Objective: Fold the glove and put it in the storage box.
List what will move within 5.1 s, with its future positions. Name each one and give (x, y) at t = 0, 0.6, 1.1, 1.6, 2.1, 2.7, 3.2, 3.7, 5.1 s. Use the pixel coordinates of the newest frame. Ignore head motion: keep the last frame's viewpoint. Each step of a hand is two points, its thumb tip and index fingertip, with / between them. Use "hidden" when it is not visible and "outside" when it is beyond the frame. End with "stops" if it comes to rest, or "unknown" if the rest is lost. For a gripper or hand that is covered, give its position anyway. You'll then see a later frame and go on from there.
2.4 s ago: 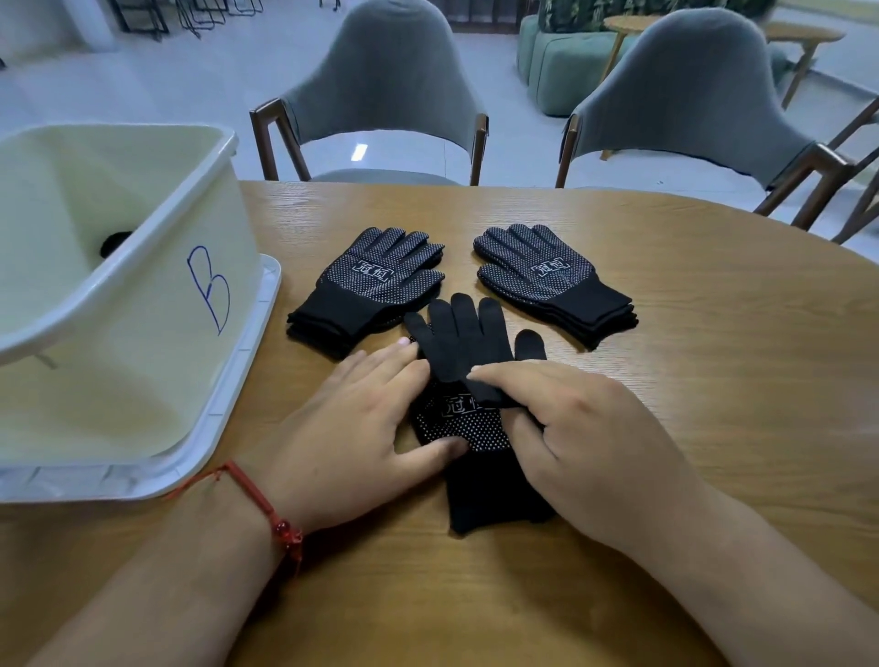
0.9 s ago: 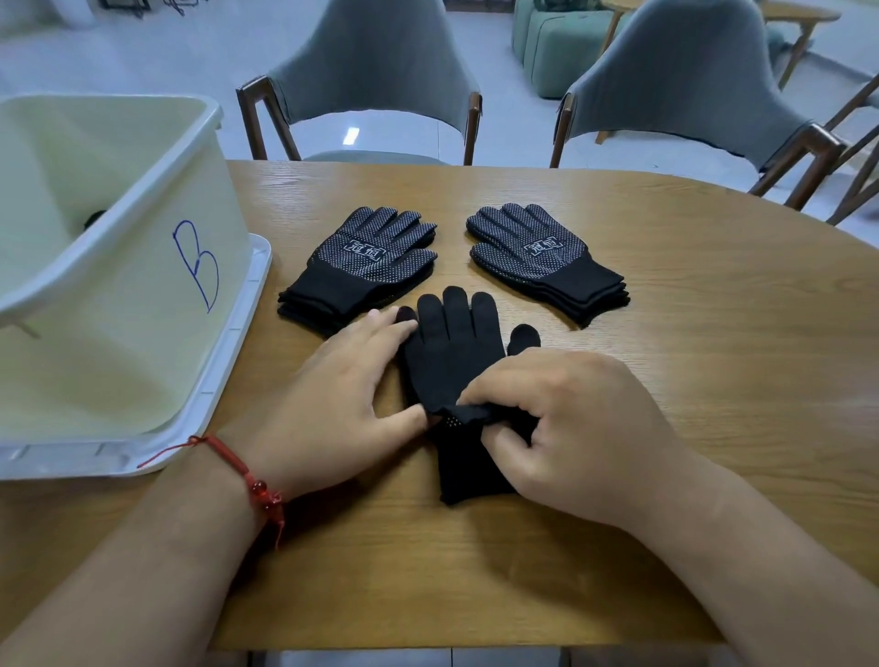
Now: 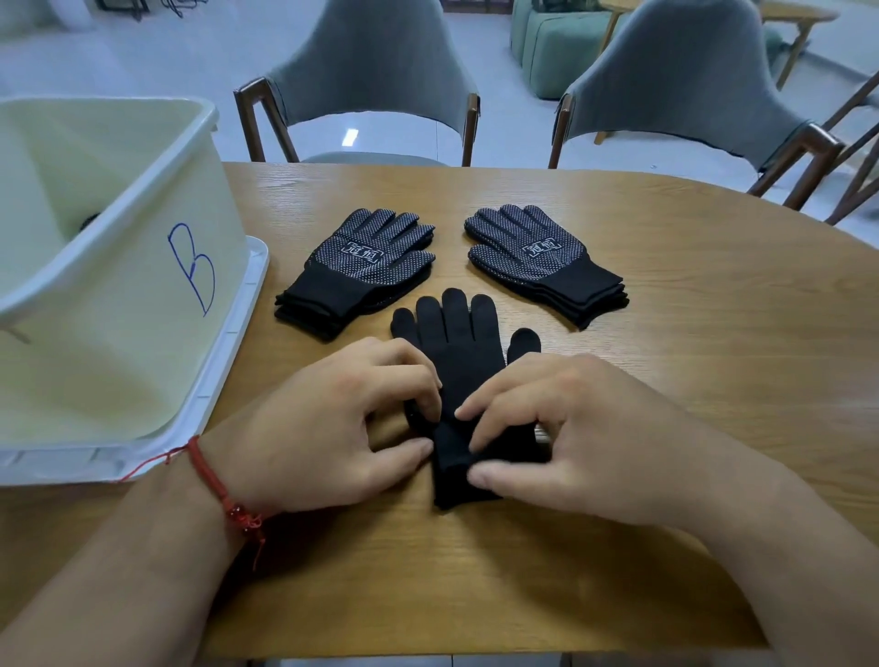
black dotted work glove: (464, 388) (460, 389) (471, 352) (469, 387) (471, 390) (468, 400) (467, 382) (473, 397) (453, 371)
black dotted work glove: (463, 419) (456, 421) (467, 377) (469, 404) (470, 403) (471, 412) (467, 383) (473, 397) (453, 371)
left hand: (432, 448)/(436, 426) (421, 437)/(436, 419) (438, 383)/(435, 389) (438, 382)/(429, 362) (437, 389)/(462, 354) (457, 437)/(449, 410) (457, 386)/(457, 364) (454, 394)/(471, 356) (428, 355)/(419, 356)
right hand: (473, 476)/(474, 460) (476, 487)/(480, 467) (470, 408)/(476, 357) (485, 411)/(477, 365) (494, 405)/(494, 339) (496, 398)/(461, 388) (474, 390)/(469, 394) (490, 372)/(492, 354) (559, 357)/(482, 351)

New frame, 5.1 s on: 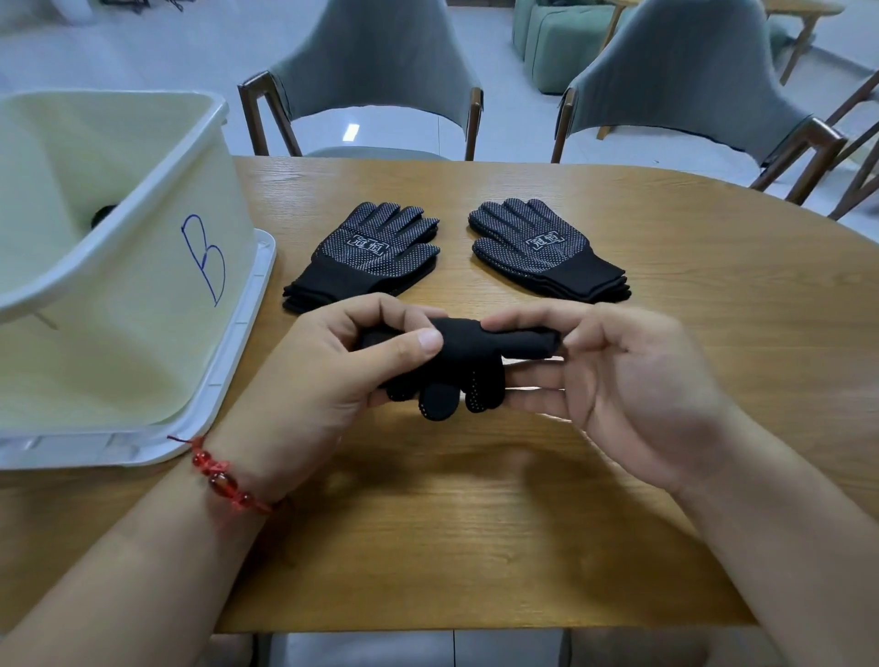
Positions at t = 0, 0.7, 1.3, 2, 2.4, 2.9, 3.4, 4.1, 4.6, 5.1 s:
black dotted work glove: (460, 358) (422, 324) outside outside (4, 235) (109, 260) (82, 239) stops
black dotted work glove: (460, 358) (422, 324) outside outside (4, 235) (109, 260) (82, 239) stops
black dotted work glove: (549, 250) (549, 250) (549, 250) (549, 250) (549, 250) (549, 250) (549, 250) (549, 250) (549, 250) (555, 226)
left hand: (436, 342)/(427, 343) (402, 317)/(399, 291) (77, 245)/(55, 174) outside outside outside outside outside/(98, 64) (319, 274)/(359, 250) (359, 324)/(371, 291)
right hand: (563, 345)/(488, 339) (446, 319)/(466, 271) (189, 237)/(232, 138) outside (46, 237)/(60, 213) (143, 250)/(132, 229) (93, 211)/(101, 191) (202, 160)/(225, 110) (465, 235)/(459, 219) (531, 298)/(520, 282)

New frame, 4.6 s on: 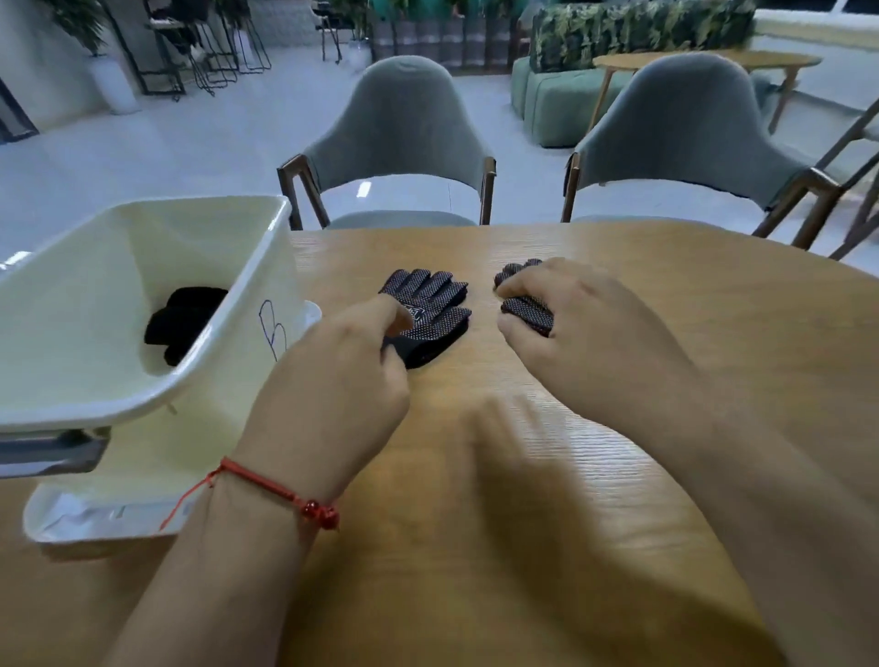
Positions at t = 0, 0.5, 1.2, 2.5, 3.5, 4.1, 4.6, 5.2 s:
black dotted work glove: (420, 315) (408, 316) (474, 385) (541, 498) stops
black dotted work glove: (525, 296) (576, 302) (566, 308) (514, 326) (515, 383) (522, 404) (520, 412) (519, 425)
left hand: (379, 352)/(412, 327) (405, 389)/(414, 357) (499, 437)/(512, 426) (510, 453)/(500, 419) (503, 457)/(486, 411) (504, 454)/(473, 388) (500, 451)/(453, 335) (503, 458)/(469, 369)
right hand: (506, 310)/(498, 293) (565, 358)/(551, 342) (558, 358)/(556, 319) (567, 282)/(542, 259) (547, 445)/(536, 414) (555, 454)/(518, 439) (553, 468)/(522, 459) (553, 490)/(521, 463)

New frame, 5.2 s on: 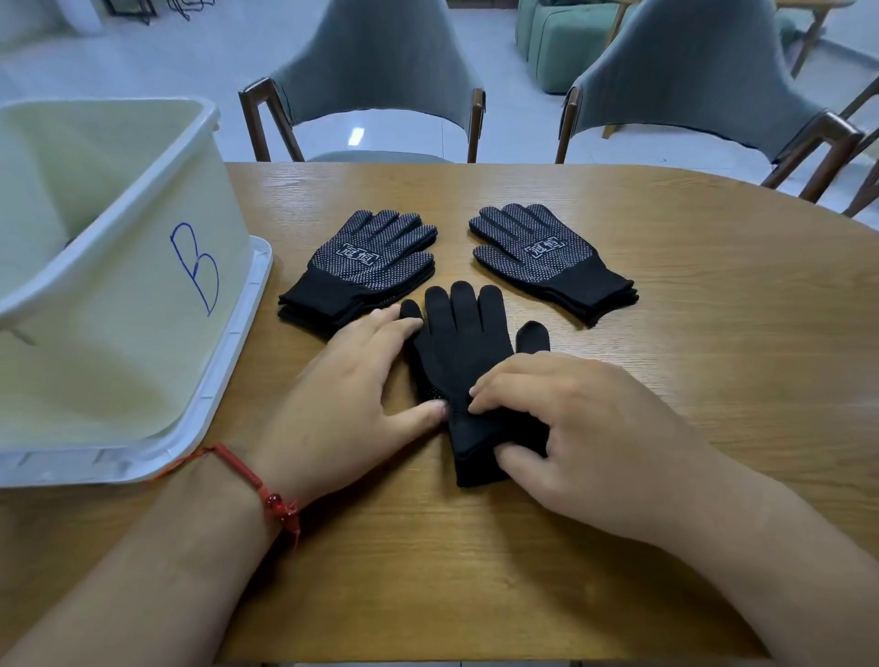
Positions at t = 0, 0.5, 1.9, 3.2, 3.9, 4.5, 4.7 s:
black dotted work glove: (478, 465) (468, 418) (475, 400) (472, 399) (459, 373) (476, 372) (461, 357)
black dotted work glove: (470, 374) (470, 379) (475, 378) (472, 384) (462, 370) (477, 369) (464, 354)
left hand: (450, 410)/(427, 314) (410, 411)/(437, 409) (456, 380)/(471, 370) (460, 399)/(461, 374) (471, 369)/(462, 340) (456, 371)/(475, 334) (442, 354)/(457, 329)
right hand: (503, 446)/(472, 416) (490, 468)/(503, 453) (495, 413)/(476, 365) (508, 381)/(468, 368) (485, 378)/(471, 382) (511, 369)/(503, 324) (536, 357)/(506, 299)

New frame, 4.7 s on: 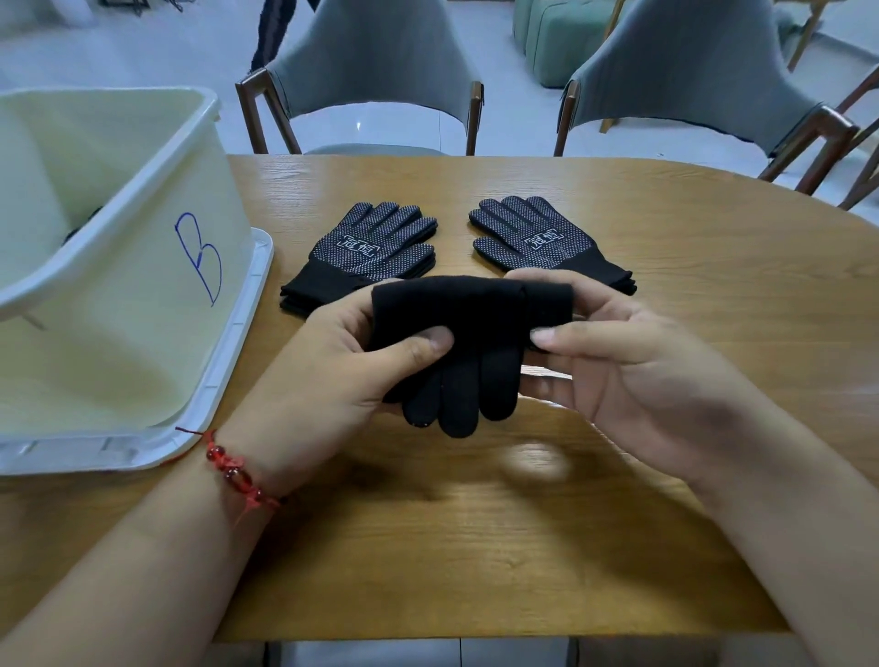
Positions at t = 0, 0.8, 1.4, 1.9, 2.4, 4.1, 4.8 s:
black dotted work glove: (467, 341) (459, 353) (426, 325) (222, 245) outside (90, 270) (45, 273)
black dotted work glove: (467, 341) (459, 353) (426, 325) (222, 245) outside (90, 270) (45, 273)
left hand: (446, 340)/(461, 316) (450, 339)/(404, 340) (419, 302)/(423, 292) (216, 238)/(240, 195) outside outside (161, 188)/(180, 153)
right hand: (538, 344)/(508, 286) (525, 326)/(490, 336) (444, 320)/(494, 294) (290, 218)/(299, 179) outside (62, 206)/(78, 219) (271, 166)/(275, 147)

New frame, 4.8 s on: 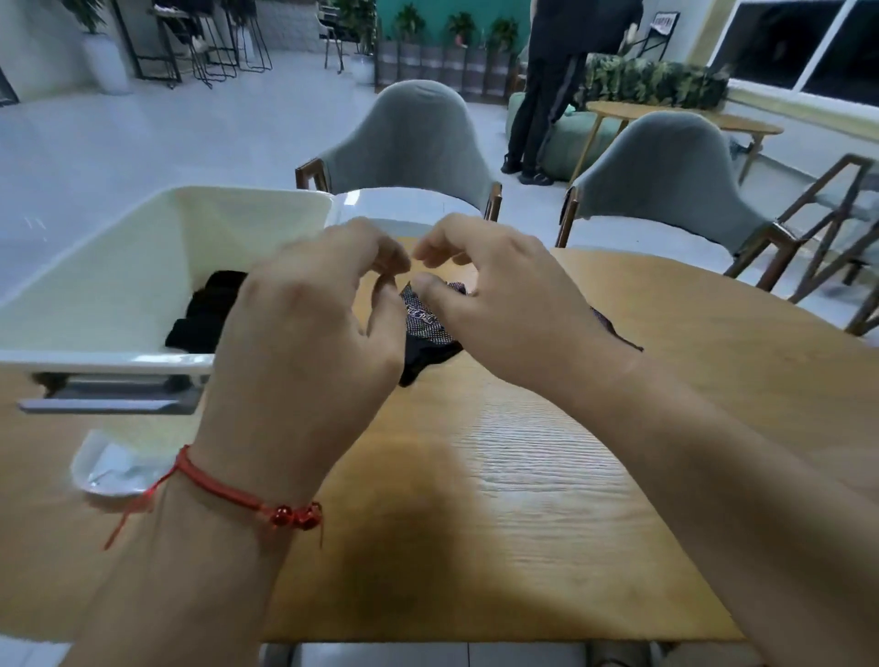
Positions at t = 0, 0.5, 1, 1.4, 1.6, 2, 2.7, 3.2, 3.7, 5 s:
black dotted work glove: (427, 330) (427, 330) (429, 320) (454, 329) (497, 374) (511, 387) (564, 427) stops
black dotted work glove: (590, 323) (590, 323) (596, 317) (591, 323) (584, 333) (587, 331) (603, 311) (569, 343) (570, 368) (585, 399)
left hand: (380, 286)/(395, 266) (442, 366)/(442, 352) (434, 384)/(431, 345) (463, 373)/(461, 333) (517, 425)/(526, 423) (499, 424)/(508, 419) (529, 444)/(520, 409) (528, 441)/(522, 406) (524, 443)/(509, 402) (519, 441)/(491, 361)
right hand: (422, 268)/(420, 254) (564, 363)/(553, 343) (573, 366)/(562, 345) (581, 340)/(579, 305) (578, 370)/(558, 319) (591, 361)/(578, 311) (600, 278)/(591, 254) (567, 362)/(561, 316) (556, 415)/(539, 384) (573, 449)/(540, 445)

